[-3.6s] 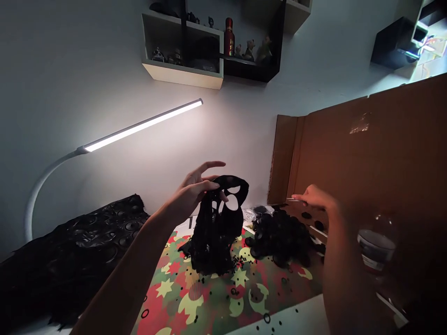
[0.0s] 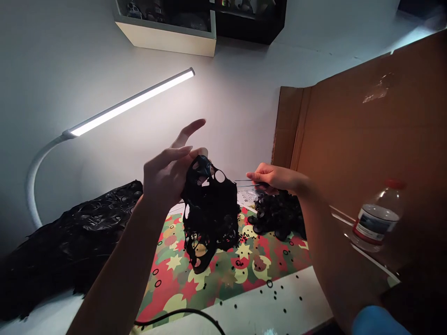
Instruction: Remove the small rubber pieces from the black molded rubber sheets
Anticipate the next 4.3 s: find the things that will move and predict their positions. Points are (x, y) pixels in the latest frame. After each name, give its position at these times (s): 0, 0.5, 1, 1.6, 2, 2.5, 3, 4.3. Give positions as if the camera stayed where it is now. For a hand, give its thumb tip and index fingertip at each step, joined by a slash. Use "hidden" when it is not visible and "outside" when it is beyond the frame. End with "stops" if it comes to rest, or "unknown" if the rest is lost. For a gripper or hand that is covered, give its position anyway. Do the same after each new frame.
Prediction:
black perforated rubber sheet: (210, 210) hidden hidden (211, 213) (211, 210) (216, 196) (235, 186) (224, 182)
metal tweezers: (248, 182) (249, 183) (249, 191) (248, 194) (246, 191) (238, 164) (252, 145) (244, 154)
right hand: (243, 175)/(266, 182) (244, 176)/(268, 183) (237, 186)/(262, 190) (237, 190)/(260, 193) (232, 188)/(257, 190) (233, 162)/(245, 173) (249, 148)/(253, 154) (238, 156)/(242, 162)

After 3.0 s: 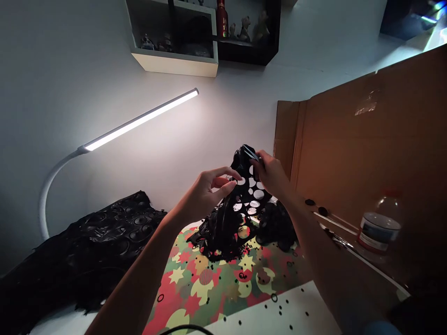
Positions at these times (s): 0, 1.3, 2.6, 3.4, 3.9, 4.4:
black perforated rubber sheet: (237, 195) (227, 193) (219, 190) (222, 190) (219, 184) (220, 184)
metal tweezers: (253, 156) (245, 165) (240, 165) (245, 169) stops
left hand: (238, 185)/(242, 182) (221, 163)/(223, 168) (224, 169)/(219, 160) (227, 172)/(223, 165) (222, 168)/(214, 161) (222, 167)/(215, 158)
right hand: (250, 159)/(254, 165) (240, 167)/(243, 173) (242, 163)/(237, 168) (240, 168)/(240, 170) (245, 163)/(241, 172) (244, 164)/(243, 175)

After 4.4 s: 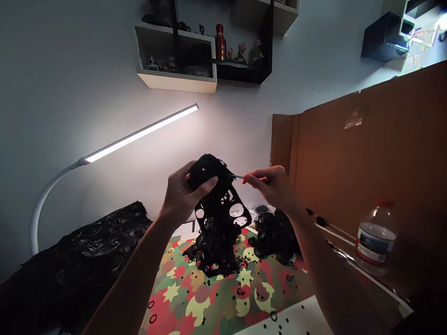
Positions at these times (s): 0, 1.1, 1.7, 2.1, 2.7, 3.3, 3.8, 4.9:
black perforated rubber sheet: (218, 195) (232, 202) (249, 231) (245, 239) (221, 224) (223, 233) (242, 229) (222, 219)
metal tweezers: (243, 178) (250, 169) (249, 170) (244, 174) (242, 176) (241, 179) (241, 179) (233, 172)
left hand: (220, 180)/(214, 170) (228, 179)/(231, 176) (209, 171)/(221, 180) (235, 193)/(231, 173) (219, 176)/(213, 172) (223, 179)/(217, 173) (230, 190)/(225, 180) (225, 189)/(221, 178)
right hand: (241, 176)/(241, 187) (249, 168)/(250, 179) (246, 169)/(247, 177) (241, 173)/(245, 183) (240, 176)/(245, 188) (238, 179)/(245, 190) (240, 178)/(243, 186) (232, 172)/(242, 189)

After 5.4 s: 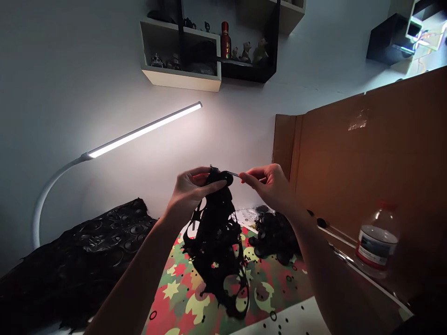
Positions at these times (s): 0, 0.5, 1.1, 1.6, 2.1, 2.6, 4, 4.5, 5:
black perforated rubber sheet: (218, 234) (222, 229) (179, 215) (207, 239) (203, 241) (190, 202) (219, 234) (232, 245) (222, 218)
metal tweezers: (240, 176) (236, 180) (233, 187) (231, 191) (231, 193) (253, 198) (237, 189) (243, 177) (234, 176)
small black rubber disc: hidden hidden hidden (221, 197) (221, 194) (245, 202) hidden hidden hidden
left hand: (227, 182)/(220, 173) (223, 174)/(220, 173) (182, 161)/(178, 162) (216, 176)/(212, 178) (217, 174)/(214, 179) (179, 158)/(173, 161) (221, 180)/(227, 173) (230, 182)/(221, 160) (228, 183)/(208, 158)
right hand: (236, 174)/(242, 188) (233, 177)/(237, 188) (230, 190)/(235, 197) (225, 195)/(233, 197) (226, 193)/(236, 198) (247, 197)/(264, 206) (235, 190)/(241, 198) (242, 176)/(247, 187) (234, 176)/(242, 188)

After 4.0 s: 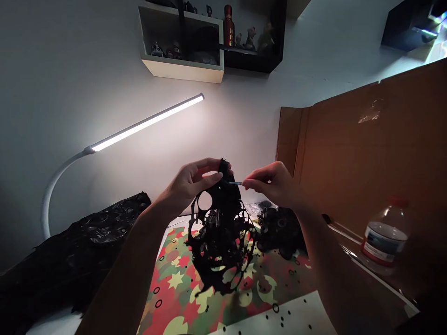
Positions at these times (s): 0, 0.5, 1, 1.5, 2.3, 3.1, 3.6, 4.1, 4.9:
black perforated rubber sheet: (222, 228) (236, 239) (225, 212) (228, 230) (228, 229) (231, 232) (224, 221) (214, 237) (217, 240)
metal tweezers: (241, 183) (246, 170) (238, 170) (247, 175) (243, 175) (238, 193) (244, 183) (241, 184) (238, 193)
left hand: (224, 173)/(230, 166) (233, 175)/(224, 153) (231, 177)/(211, 151) (229, 173)/(217, 159) (230, 176)/(220, 160) (226, 178)/(216, 164) (210, 165)/(198, 157) (224, 170)/(213, 162) (243, 186)/(229, 170)
right hand: (238, 183)/(245, 192) (246, 170)/(251, 181) (237, 170)/(245, 183) (245, 175)/(253, 186) (239, 177)/(247, 187) (230, 194)/(247, 204) (238, 184)/(252, 195) (237, 187)/(245, 188) (235, 198)/(241, 199)

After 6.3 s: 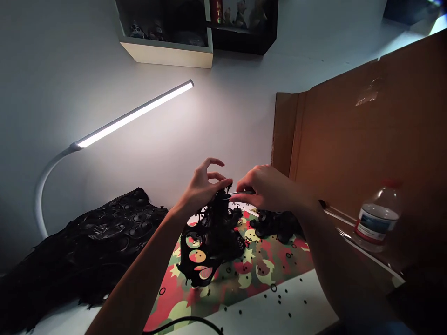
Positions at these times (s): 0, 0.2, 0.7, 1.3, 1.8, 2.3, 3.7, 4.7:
black perforated rubber sheet: (212, 234) (215, 230) (220, 227) (217, 222) (190, 202) (160, 210) (202, 235) (212, 218)
metal tweezers: (236, 195) (239, 182) (242, 176) (240, 175) (246, 180) (270, 193) (226, 177) (240, 159)
small black rubber disc: hidden hidden hidden (229, 176) (233, 180) (262, 193) hidden hidden
left hand: (236, 180)/(224, 166) (224, 165)/(216, 162) (230, 167)/(216, 185) (217, 159)/(216, 171) (168, 142)/(173, 156) (163, 149)/(163, 161) (215, 160)/(216, 171) (222, 164)/(210, 147)
right hand: (227, 199)/(245, 203) (232, 183)/(247, 192) (237, 175)/(251, 186) (234, 176)/(252, 188) (240, 181)/(260, 192) (266, 201)/(280, 199) (223, 181)/(235, 189) (237, 161)/(247, 173)

